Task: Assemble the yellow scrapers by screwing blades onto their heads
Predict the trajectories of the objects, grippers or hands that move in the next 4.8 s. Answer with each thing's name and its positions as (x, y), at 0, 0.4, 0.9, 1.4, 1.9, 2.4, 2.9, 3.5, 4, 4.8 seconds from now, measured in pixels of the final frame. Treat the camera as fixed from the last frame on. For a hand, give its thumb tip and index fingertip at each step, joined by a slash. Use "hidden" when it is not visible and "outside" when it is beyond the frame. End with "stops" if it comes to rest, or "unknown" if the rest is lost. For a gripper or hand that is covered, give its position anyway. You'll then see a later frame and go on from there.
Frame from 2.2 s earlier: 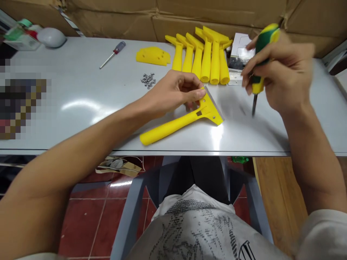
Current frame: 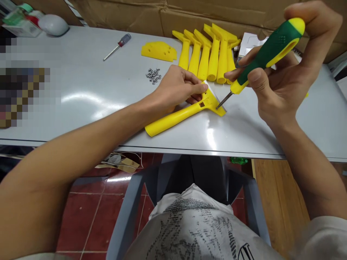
green and yellow screwdriver: (258, 64) (252, 60) (248, 65) (268, 55) (253, 60) (253, 61) (250, 66) (269, 55) (248, 63) (247, 63)
right hand: (257, 76)/(284, 16) (237, 107)/(278, 18) (214, 112)/(246, 43) (266, 63)/(268, 7) (249, 99)/(307, 10) (250, 96)/(301, 6) (232, 108)/(337, 21) (247, 90)/(293, 18) (245, 70)/(272, 2) (235, 85)/(255, 9)

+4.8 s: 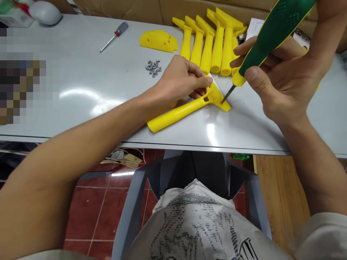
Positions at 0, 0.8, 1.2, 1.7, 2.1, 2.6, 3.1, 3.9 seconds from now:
green and yellow screwdriver: (260, 49) (273, 48) (270, 50) (269, 53) (270, 50) (270, 50) (266, 53) (275, 52)
left hand: (212, 85)/(209, 86) (215, 85)/(210, 87) (211, 83)/(210, 86) (213, 80)/(209, 85) (214, 82)/(210, 86) (224, 82)/(209, 85) (218, 83)/(209, 86) (221, 80)/(210, 84)
right hand: (245, 74)/outside (237, 76)/outside (250, 97)/outside (254, 76)/outside (252, 114)/outside (255, 75)/outside (247, 77)/outside (235, 79)/(274, 39)

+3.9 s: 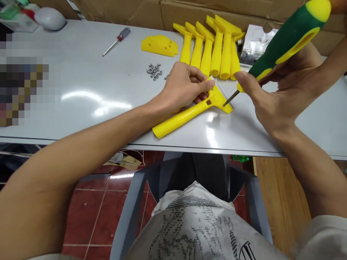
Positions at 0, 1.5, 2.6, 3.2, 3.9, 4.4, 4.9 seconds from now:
yellow scraper with blade: (197, 109) (195, 109) (196, 107) (195, 107) (196, 107) (195, 105) (199, 101)
green and yellow screwdriver: (271, 58) (263, 58) (268, 53) (266, 56) (272, 57) (276, 58) (247, 93)
left hand: (220, 84)/(210, 87) (216, 86)/(210, 90) (213, 82)/(209, 87) (212, 81)/(208, 87) (210, 81)/(208, 85) (212, 82)/(208, 85) (224, 73)/(212, 74)
right hand: (233, 83)/(270, 46) (242, 95)/(337, 8) (266, 54)/outside unknown

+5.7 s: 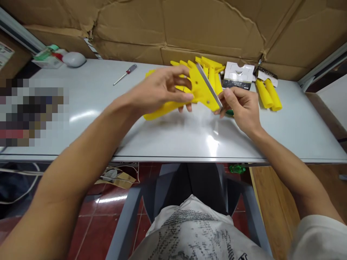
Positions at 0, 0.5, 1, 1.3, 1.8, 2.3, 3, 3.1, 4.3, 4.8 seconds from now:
yellow scraper with blade: (183, 96) (154, 67) (164, 80) (174, 97) (189, 114) (197, 110) (192, 109) (191, 110) (179, 105) (178, 104)
small metal screw: hidden (167, 107) (191, 112) (207, 116) (211, 97) (204, 104) hidden hidden hidden hidden
left hand: (203, 100)/(196, 84) (177, 63)/(157, 43) (186, 73)/(172, 61) (199, 94)/(189, 87) (210, 112)/(199, 107) (208, 114)/(199, 108) (216, 110)/(199, 111) (211, 111)/(201, 111) (200, 117)/(201, 114) (204, 114)/(203, 111)
right hand: (218, 90)/(216, 104) (181, 116)/(169, 115) (191, 114)/(191, 120) (216, 111)/(205, 117) (214, 95)/(209, 98) (204, 101)/(202, 106) (200, 102)/(203, 105) (196, 101)/(204, 95) (204, 107)/(206, 112) (198, 118)/(200, 116)

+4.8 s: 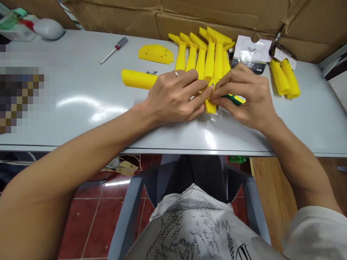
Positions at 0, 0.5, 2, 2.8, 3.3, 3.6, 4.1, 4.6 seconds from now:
yellow scraper with blade: (179, 87) (177, 86) (192, 115) stops
green and yellow screwdriver: (238, 100) (238, 100) hidden (256, 49) (255, 52) (249, 54) (254, 57) (252, 56)
left hand: (210, 101)/(208, 98) (202, 105)/(211, 94) (216, 107)/(210, 101) (213, 106)/(209, 103) (217, 108)/(208, 101) stops
right hand: (203, 105)/(205, 103) (211, 99)/(211, 103) unknown

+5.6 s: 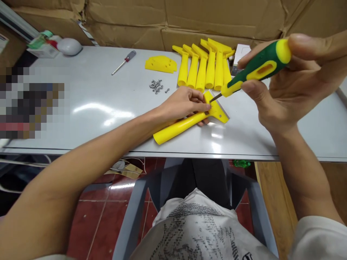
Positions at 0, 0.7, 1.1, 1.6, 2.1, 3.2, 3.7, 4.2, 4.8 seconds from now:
yellow scraper with blade: (195, 118) (195, 119) (196, 118) (196, 117) (200, 111) (198, 106) (200, 106) stops
green and yellow screwdriver: (247, 74) (247, 62) (245, 73) (272, 60) (274, 45) (264, 55) (263, 55) (250, 64) (249, 66)
small metal screw: hidden hidden hidden hidden (214, 102) (216, 111) (220, 106) stops
left hand: (223, 109)/(208, 109) (224, 107)/(209, 108) (213, 108)/(207, 108) (211, 109)/(207, 109) (204, 118)/(208, 111) (201, 114)/(203, 106) (207, 112)/(205, 107) (207, 109)/(206, 108) (207, 108)/(206, 108)
right hand: (257, 86)/(270, 14) (225, 95)/(240, 45) (228, 95)/(283, 31) (252, 65)/(285, 36) (282, 63)/outside (270, 47)/(291, 12) (278, 78)/(300, 18) (243, 94)/(265, 29) (240, 91)/(263, 26)

